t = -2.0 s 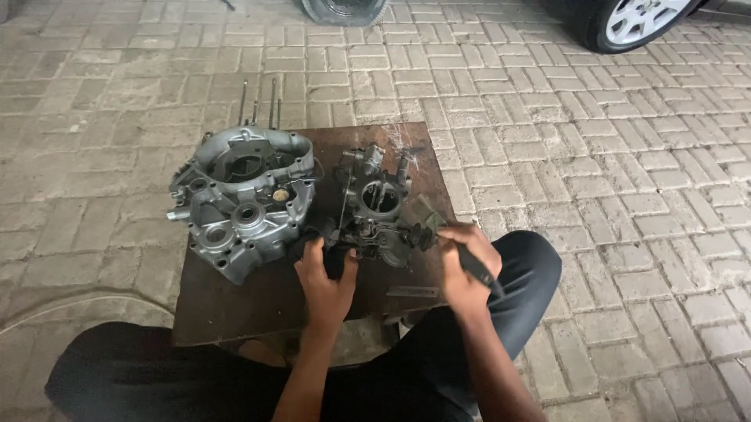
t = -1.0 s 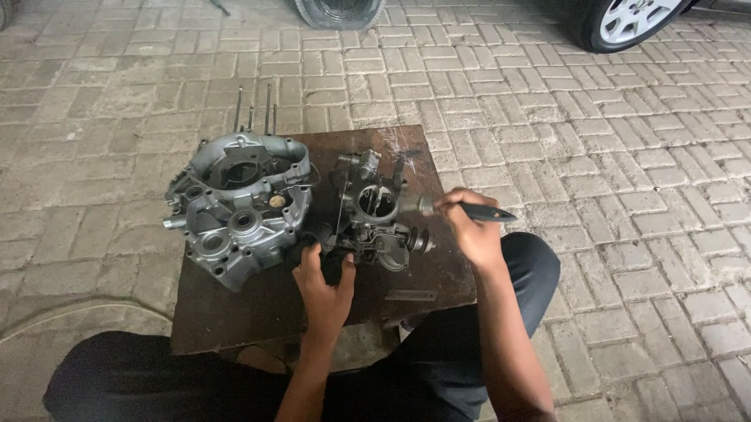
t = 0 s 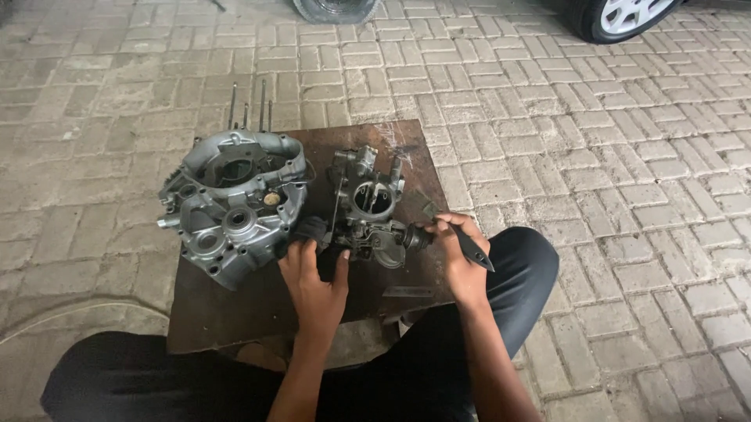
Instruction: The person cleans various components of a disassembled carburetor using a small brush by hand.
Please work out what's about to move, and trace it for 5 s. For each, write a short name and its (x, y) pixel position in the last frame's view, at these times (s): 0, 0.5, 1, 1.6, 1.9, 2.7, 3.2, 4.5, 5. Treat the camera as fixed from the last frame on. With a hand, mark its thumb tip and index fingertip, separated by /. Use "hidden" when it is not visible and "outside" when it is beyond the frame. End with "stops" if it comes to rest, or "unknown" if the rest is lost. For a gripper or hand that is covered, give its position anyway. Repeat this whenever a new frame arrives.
metal carburetor: (370, 209) (385, 217) (389, 215) (388, 218) (389, 217) (386, 215) stops
small black-handled brush: (455, 234) (454, 275) (447, 282) (449, 285) (432, 283) (435, 280) (436, 265) (416, 222) (444, 268)
left hand: (345, 253)/(320, 238) (340, 247)/(323, 228) (338, 237)/(340, 214) (353, 258)/(342, 222) (402, 301)/(363, 247) (398, 290)/(359, 248) (397, 290)/(360, 248) (395, 291)/(358, 251) (389, 293)/(355, 251)
right hand: (444, 223)/(434, 218) (441, 261)/(433, 255) (408, 278)/(429, 263) (446, 279)/(437, 265) (423, 275)/(421, 271) (431, 273)/(425, 272) (426, 263)/(421, 264) (401, 214)/(398, 218) (430, 273)/(431, 263)

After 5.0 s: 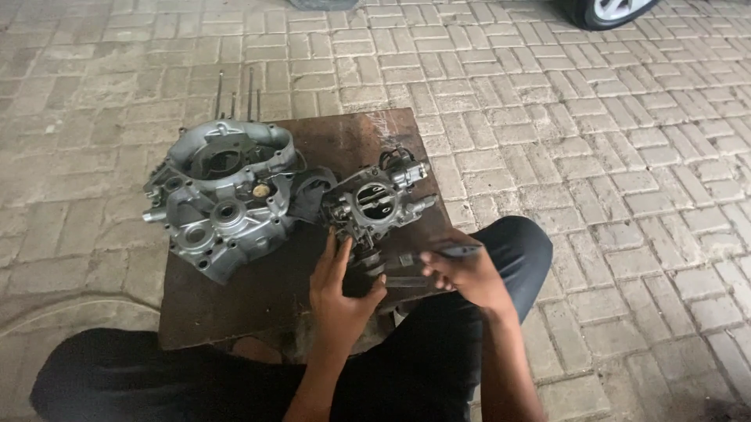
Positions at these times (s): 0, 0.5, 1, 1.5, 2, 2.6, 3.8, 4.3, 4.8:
flat metal cutter blade: (405, 281) (405, 281) (399, 280) (413, 271) (415, 205) (410, 209) (404, 221) (414, 214) (413, 212)
left hand: (383, 280)/(348, 238) (376, 283)/(341, 254) (374, 281)/(343, 260) (362, 290)/(351, 282) (392, 271)/(357, 230) (391, 270)/(358, 230) (398, 273)/(361, 232) stops
right hand: (424, 260)/(424, 250) (411, 293)/(421, 276) (415, 287)/(410, 281) (424, 284)/(422, 283) (428, 213)/(427, 213) (412, 205)/(410, 206) (399, 225)/(403, 230) (415, 215)/(414, 224) (413, 211)/(410, 217)

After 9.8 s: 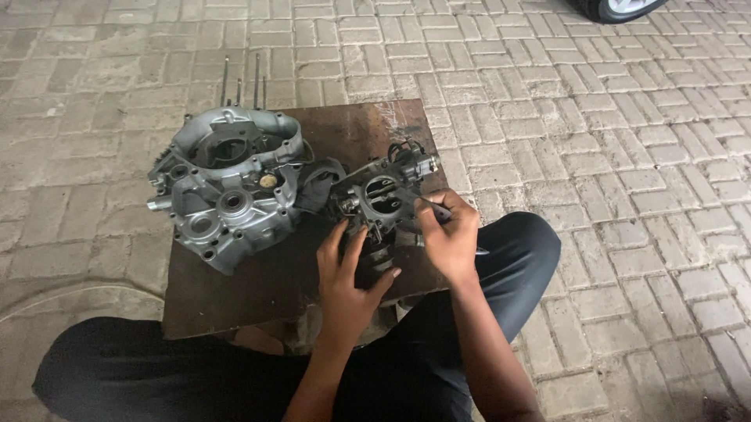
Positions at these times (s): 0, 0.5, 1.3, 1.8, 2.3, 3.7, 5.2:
flat metal cutter blade: (424, 204) (423, 203) (429, 203) (430, 204) (431, 204) (398, 200) (395, 198)
right hand: (421, 203)/(419, 211) (420, 201)/(416, 210) (427, 201)/(423, 208) (428, 203)/(424, 209) (426, 200)/(422, 208) (396, 205)/(400, 199) (395, 203)/(398, 199)

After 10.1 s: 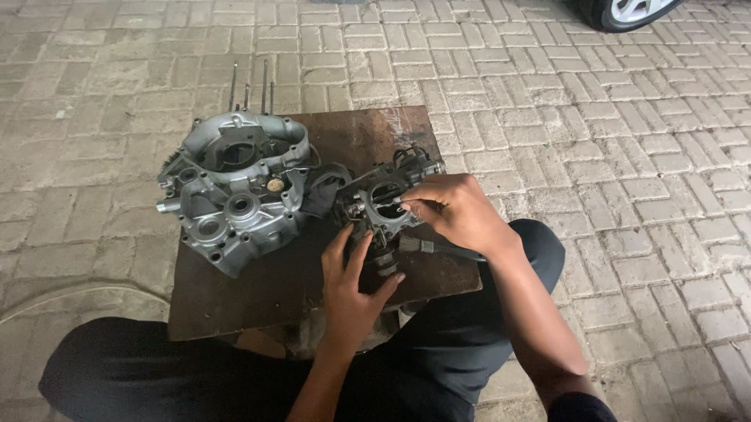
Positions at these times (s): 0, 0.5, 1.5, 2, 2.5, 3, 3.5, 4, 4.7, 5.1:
small black-handled brush: (444, 249) (444, 249) (444, 249) (444, 249) (444, 249) (451, 247) (468, 250) (527, 254) (481, 214) (461, 190)
flat metal cutter blade: (400, 203) (395, 204) (393, 200) (394, 201) (421, 257) (419, 259) (421, 252) stops
left hand: (402, 275)/(370, 231) (401, 274)/(369, 231) (401, 274)/(369, 231) (401, 274)/(369, 231) (401, 271)/(370, 229) (398, 272)/(370, 229) (372, 264)/(363, 234) (353, 270)/(340, 242) (346, 268)/(334, 238) (349, 266)/(336, 237)
right hand: (407, 203)/(398, 204) (399, 202)/(396, 209) (400, 200)/(399, 212) (404, 201)/(399, 209) (431, 264)/(424, 259) (446, 250)/(454, 237) (465, 265)/(472, 254) (530, 258)/(545, 245) (482, 215)/(478, 207) (462, 197)/(459, 189)

